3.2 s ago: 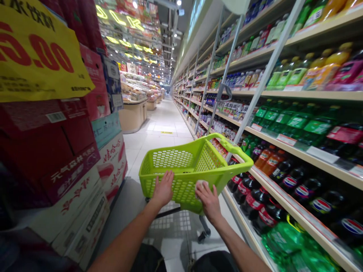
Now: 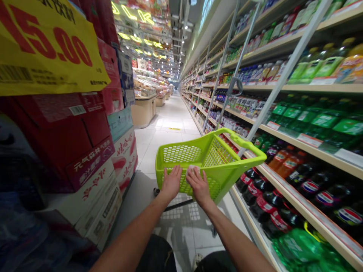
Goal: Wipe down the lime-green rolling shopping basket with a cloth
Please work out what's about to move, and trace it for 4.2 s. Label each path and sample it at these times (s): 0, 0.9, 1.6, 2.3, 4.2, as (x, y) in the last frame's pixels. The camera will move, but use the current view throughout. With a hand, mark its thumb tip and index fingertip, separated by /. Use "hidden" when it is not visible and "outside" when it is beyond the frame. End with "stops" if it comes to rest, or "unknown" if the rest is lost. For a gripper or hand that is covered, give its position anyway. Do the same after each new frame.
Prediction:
small white cloth: (192, 170) (209, 178) (224, 173) (235, 185) (255, 160)
left hand: (174, 179)/(181, 169) (189, 182)/(195, 171) (201, 180)/(205, 171) (207, 187)/(212, 175) (209, 184)/(211, 175)
right hand: (190, 185)/(186, 181) (208, 187)/(202, 183) (224, 187)/(217, 181) (241, 193)/(231, 187) (246, 166)/(239, 163)

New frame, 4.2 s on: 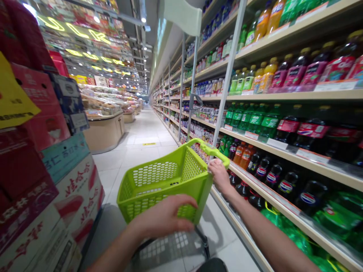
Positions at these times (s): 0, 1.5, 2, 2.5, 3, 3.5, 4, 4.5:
lime-green shopping cart: (169, 184) (173, 185) (173, 185) stops
small white cloth: (214, 163) (190, 175) (186, 176) (175, 181) (152, 196) (119, 202) (123, 202) (132, 198)
left hand: (177, 200)/(179, 189) (143, 217)/(148, 194) (131, 222)/(135, 198) (122, 226)/(126, 203) (152, 199)/(151, 188) (118, 211)/(124, 198) (121, 211)/(126, 196) (129, 209)/(134, 193)
right hand: (209, 170)/(203, 169) (192, 183)/(187, 181) (183, 186)/(178, 183) (174, 189)/(168, 187) (156, 203)/(149, 188) (183, 193)/(179, 185) (190, 190)/(186, 180) (188, 194)/(185, 183)

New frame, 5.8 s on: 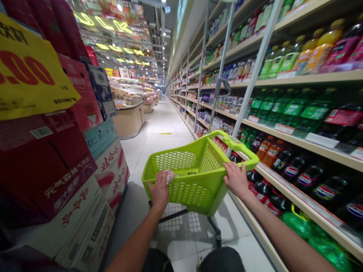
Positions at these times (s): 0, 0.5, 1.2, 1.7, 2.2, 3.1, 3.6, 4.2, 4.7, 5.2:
small white cloth: (170, 176) (165, 177) (188, 176) (195, 176) (197, 176) (179, 180) (161, 180) (171, 179) (172, 181) (177, 178)
left hand: (168, 184)/(171, 172) (163, 184)/(166, 172) (181, 184)/(187, 172) (185, 184)/(192, 172) (188, 184)/(195, 173) (173, 184)/(178, 173) (157, 185)/(160, 175) (166, 185)/(169, 174) (165, 185)/(169, 174) (178, 187)/(175, 171)
right hand: (227, 175)/(223, 164) (227, 176)/(222, 165) (227, 177)/(221, 165) (226, 177)/(220, 165) (226, 178)/(220, 166) (224, 178)/(219, 166) (223, 178)/(220, 167) (223, 178)/(219, 167) (220, 178)/(216, 167) (180, 176)/(178, 166)

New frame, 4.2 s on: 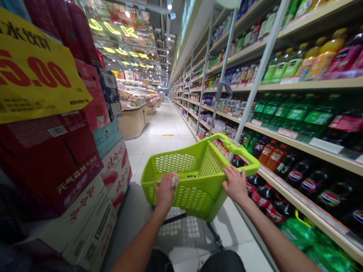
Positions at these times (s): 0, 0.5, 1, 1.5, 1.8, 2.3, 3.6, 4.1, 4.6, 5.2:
small white cloth: (175, 180) (175, 181) (181, 179) (189, 172) (186, 177) (184, 180) (249, 164) (241, 164) (229, 169) (200, 178)
left hand: (170, 186)/(172, 174) (169, 185)/(172, 174) (182, 188)/(179, 172) (183, 175)/(186, 173) (187, 173)/(189, 174) (181, 180)/(183, 176) (174, 192)/(177, 177) (173, 194)/(177, 177) (175, 195)/(178, 177) (181, 198)/(182, 178)
right hand: (226, 180)/(222, 169) (223, 179)/(219, 169) (184, 177)/(182, 167) (196, 169)/(194, 161) (192, 172)/(190, 164) (186, 187)/(179, 178) (250, 169)/(243, 160) (244, 172)/(236, 162) (232, 174)/(224, 164) (208, 183)/(200, 174)

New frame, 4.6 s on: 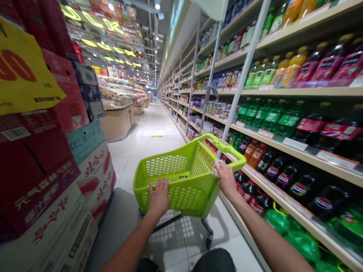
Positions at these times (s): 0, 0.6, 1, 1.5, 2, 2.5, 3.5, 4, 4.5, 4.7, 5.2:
lime-green shopping cart: (183, 175) (187, 172) (190, 174) (187, 174) (190, 175) stops
small white cloth: (216, 168) (189, 179) (195, 195) (217, 195) (216, 192) (205, 195) (175, 187) (166, 190) (149, 204) (142, 200) (166, 190)
left hand: (163, 199)/(167, 180) (169, 201)/(171, 181) (165, 204)/(169, 183) (163, 203)/(169, 182) (165, 203)/(167, 183) (162, 204)/(166, 183) (163, 205)/(167, 184) (148, 211)/(151, 188) (131, 204)/(142, 184) (133, 203)/(142, 185) (147, 201)/(154, 184)
right hand: (219, 174)/(212, 165) (197, 184)/(189, 176) (199, 197)/(191, 191) (227, 198)/(217, 186) (223, 198)/(216, 184) (211, 198)/(204, 187) (182, 201)/(173, 193) (172, 201)/(162, 194) (150, 212)/(143, 209) (146, 215)/(137, 211) (171, 203)/(161, 196)

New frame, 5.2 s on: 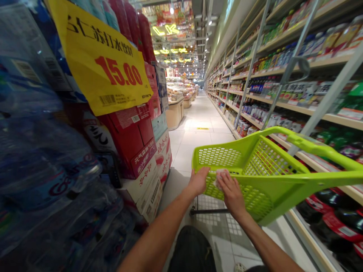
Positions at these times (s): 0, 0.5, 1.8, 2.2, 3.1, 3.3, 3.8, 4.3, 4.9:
lime-green shopping cart: (251, 172) (249, 170) (249, 168) (247, 167) stops
small white cloth: (221, 178) (227, 180) (265, 193) (274, 196) (315, 191) (353, 169) (337, 171) (279, 170) (270, 167)
left hand: (203, 182)/(209, 169) (211, 183)/(219, 172) (242, 188)/(251, 178) (248, 188)/(258, 178) (248, 190)/(260, 178) (244, 190)/(254, 176) (233, 188)/(242, 175) (223, 188)/(230, 173) (213, 185)/(216, 170)
right hand: (226, 192)/(216, 182) (233, 193)/(223, 185) (271, 203)/(259, 190) (279, 205)/(268, 191) (328, 206)/(315, 187) (357, 183)/(347, 161) (334, 181)/(320, 164) (288, 182)/(274, 168) (275, 175)/(264, 163)

